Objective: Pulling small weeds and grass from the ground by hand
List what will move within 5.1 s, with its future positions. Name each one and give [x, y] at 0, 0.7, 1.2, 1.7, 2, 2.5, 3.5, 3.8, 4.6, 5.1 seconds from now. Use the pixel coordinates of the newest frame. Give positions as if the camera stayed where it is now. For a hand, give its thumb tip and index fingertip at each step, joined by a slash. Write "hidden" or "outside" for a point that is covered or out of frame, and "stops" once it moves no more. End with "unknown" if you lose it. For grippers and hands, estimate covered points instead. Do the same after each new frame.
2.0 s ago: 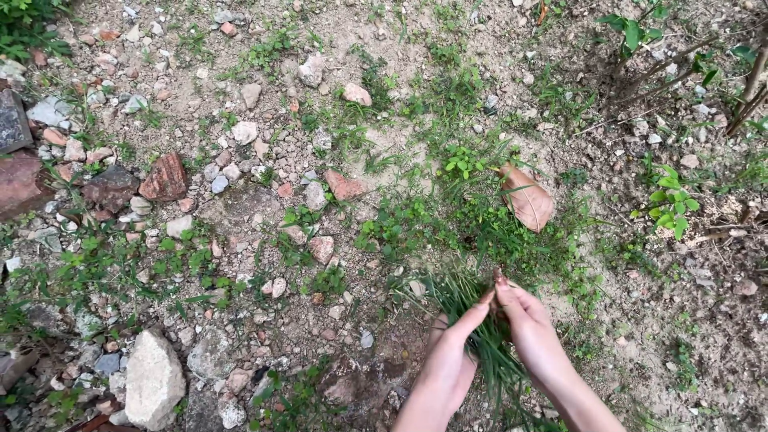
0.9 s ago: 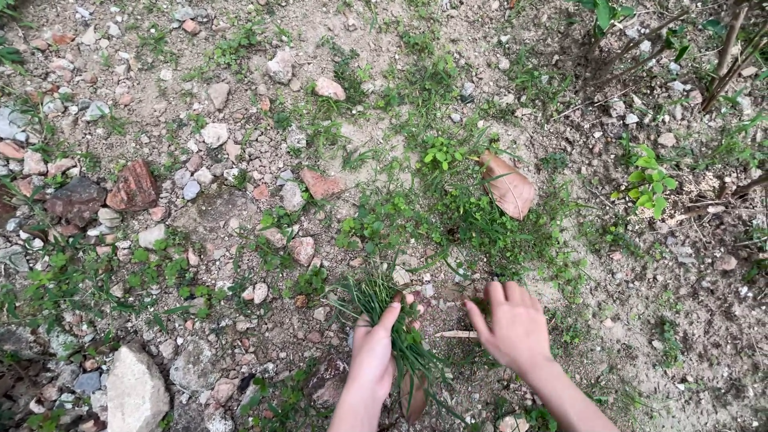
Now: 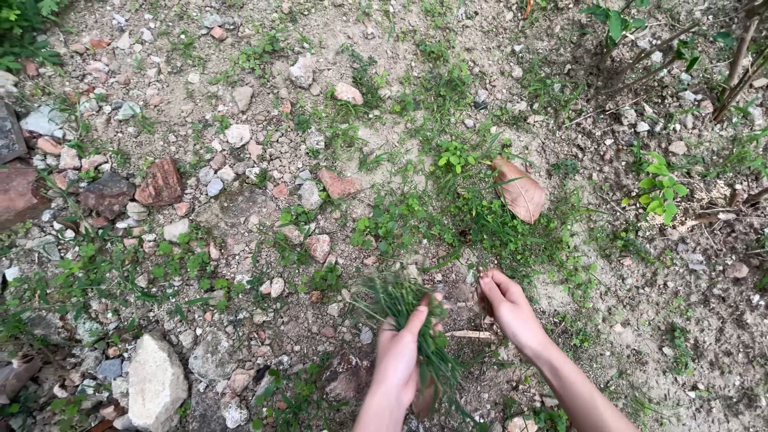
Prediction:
bunch of green grass and weeds: [416, 326] [452, 335] [425, 329] [423, 332] [437, 334] [467, 338] [445, 320] [444, 320] [463, 314] [485, 314]
left hand: [424, 309]/[425, 308] [461, 316]/[443, 320] [429, 309]/[419, 311] [426, 312]/[420, 315] [445, 319]/[442, 315] [473, 320]/[458, 317] [454, 299]/[437, 304] [450, 302]/[437, 305] [471, 295]/[462, 301] [490, 302]/[480, 289]
right hand: [483, 281]/[482, 298] [471, 303]/[464, 321] [539, 306]/[533, 311] [508, 309]/[509, 317] [521, 306]/[515, 319] [487, 311]/[487, 328] [528, 250]/[544, 232] [531, 245]/[546, 244] [551, 254]/[545, 275] [504, 279]/[502, 300]

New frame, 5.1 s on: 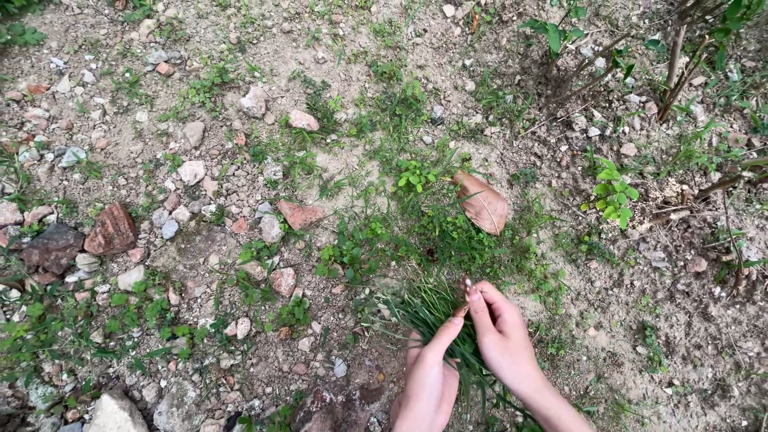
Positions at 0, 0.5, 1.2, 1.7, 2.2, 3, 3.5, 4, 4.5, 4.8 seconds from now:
bunch of green grass and weeds: [452, 332] [450, 330] [433, 312] [426, 307] [422, 306] [453, 311] [450, 311] [444, 305] [434, 307] [430, 311]
left hand: [457, 319]/[447, 306] [457, 320]/[444, 320] [442, 299]/[416, 301] [436, 289]/[420, 292] [432, 293]/[413, 295] [462, 303]/[450, 295] [468, 299]/[464, 292] [456, 285]/[441, 282] [445, 288]/[424, 296] [441, 292]/[425, 296]
right hand: [468, 294]/[468, 316] [471, 302]/[468, 323] [528, 244]/[526, 219] [521, 230]/[543, 225] [536, 230]/[536, 243] [485, 275]/[481, 299] [476, 286]/[468, 304] [509, 290]/[490, 297] [532, 275]/[551, 239] [536, 259]/[562, 251]

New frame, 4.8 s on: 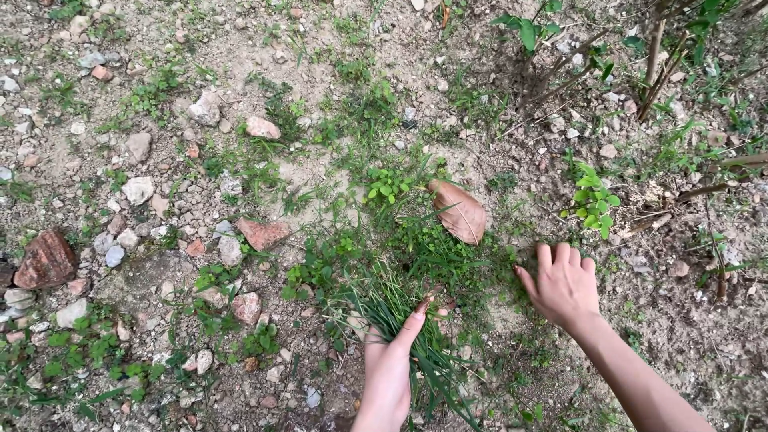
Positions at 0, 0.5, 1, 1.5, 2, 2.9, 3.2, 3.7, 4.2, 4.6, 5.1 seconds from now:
bunch of green grass and weeds: [408, 332] [403, 336] [429, 336] [440, 349] [422, 342] [398, 335] [397, 336] [397, 337] [432, 348] [437, 356] [430, 349]
left hand: [418, 312]/[402, 314] [417, 316]/[400, 318] [442, 322]/[419, 326] [451, 335]/[441, 318] [434, 327]/[409, 324] [415, 318]/[370, 332] [413, 319]/[379, 324] [411, 323]/[389, 323] [445, 335]/[429, 327] [457, 346]/[450, 322] [441, 335]/[418, 329]
right hand: [518, 266]/[544, 256] [528, 265]/[534, 270] [502, 278]/[494, 305] [463, 307]/[465, 333] [480, 317]/[464, 331] [492, 268]/[512, 263] [498, 264]/[507, 269] [504, 266]/[506, 285] [485, 290]/[484, 321] [459, 320]/[457, 342] [479, 311]/[452, 340]

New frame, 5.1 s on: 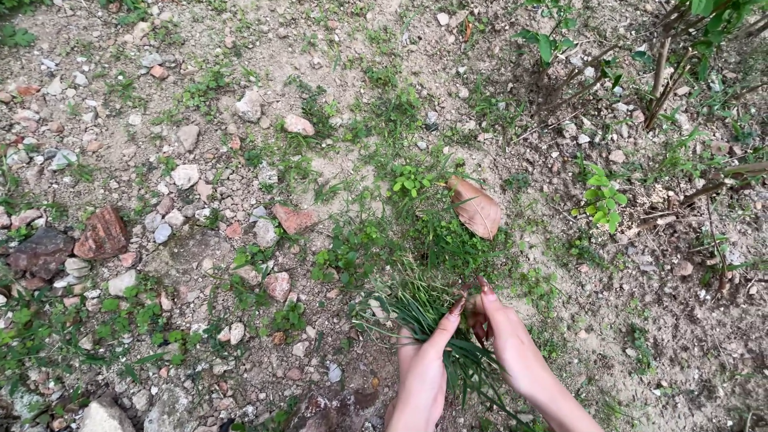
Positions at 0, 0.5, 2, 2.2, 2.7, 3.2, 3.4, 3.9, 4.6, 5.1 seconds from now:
bunch of green grass and weeds: [442, 331] [415, 320] [392, 321] [392, 321] [393, 324] [421, 338] [435, 335] [409, 334] [364, 313] [362, 316]
left hand: [453, 317]/[431, 313] [431, 304]/[402, 307] [406, 307]/[386, 307] [406, 311]/[387, 308] [407, 314]/[389, 312] [430, 327]/[417, 323] [443, 323]/[435, 322] [419, 312]/[410, 313] [371, 297]/[359, 300] [370, 300]/[344, 319]
right hand: [490, 293]/[463, 322] [511, 294]/[503, 292] [454, 259]/[473, 279] [459, 259]/[463, 281] [474, 282]/[477, 303] [479, 282]/[483, 305] [459, 310]/[458, 321] [437, 344]/[438, 330] [425, 224]/[422, 197] [414, 231]/[400, 209]

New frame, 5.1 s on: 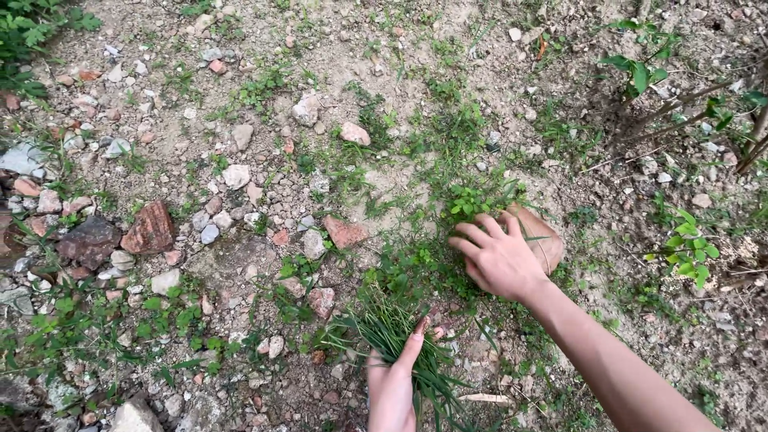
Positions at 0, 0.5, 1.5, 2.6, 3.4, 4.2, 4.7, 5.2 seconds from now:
bunch of green grass and weeds: [406, 344] [393, 351] [417, 350] [395, 333] [208, 349] [226, 385] [202, 387] [208, 388]
left hand: [418, 331]/[383, 343] [403, 336]/[381, 345] [427, 333]/[408, 334] [395, 309]/[386, 316] [217, 337]/[208, 337] [225, 368]/[202, 378] [204, 375]/[175, 389] [210, 380]/[188, 393]
right hand: [465, 258]/[452, 232] [489, 237]/[482, 231] [489, 261]/[485, 278] [466, 345]/[450, 320] [416, 286]/[418, 295] [331, 330]/[342, 282] [317, 317]/[332, 284] [336, 293]/[346, 303]

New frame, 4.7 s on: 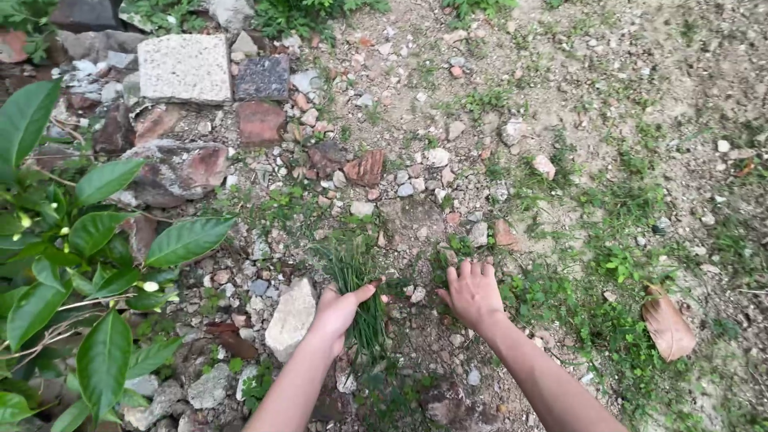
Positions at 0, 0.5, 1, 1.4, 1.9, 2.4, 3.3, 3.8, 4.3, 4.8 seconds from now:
bunch of green grass and weeds: [360, 295] [362, 298] [394, 299] [409, 293] [400, 302] [389, 293] [401, 288] [412, 286] [404, 287] [401, 288]
left hand: [374, 287]/[333, 287] [376, 293]/[339, 295] [404, 294]/[412, 290] [422, 274]/[383, 289] [414, 286]/[407, 290] [405, 282]/[363, 293] [413, 271]/[391, 287] [426, 263]/[383, 286] [419, 270]/[380, 287] [414, 274]/[372, 288]
right hand: [438, 291]/[457, 272] [462, 281]/[464, 293] [464, 258]/[470, 277] [437, 276]/[442, 284] [423, 311]/[426, 294] [465, 261]/[469, 243] [454, 244]/[451, 257] [434, 260]/[430, 277] [493, 254]/[507, 239] [490, 251]/[500, 245]

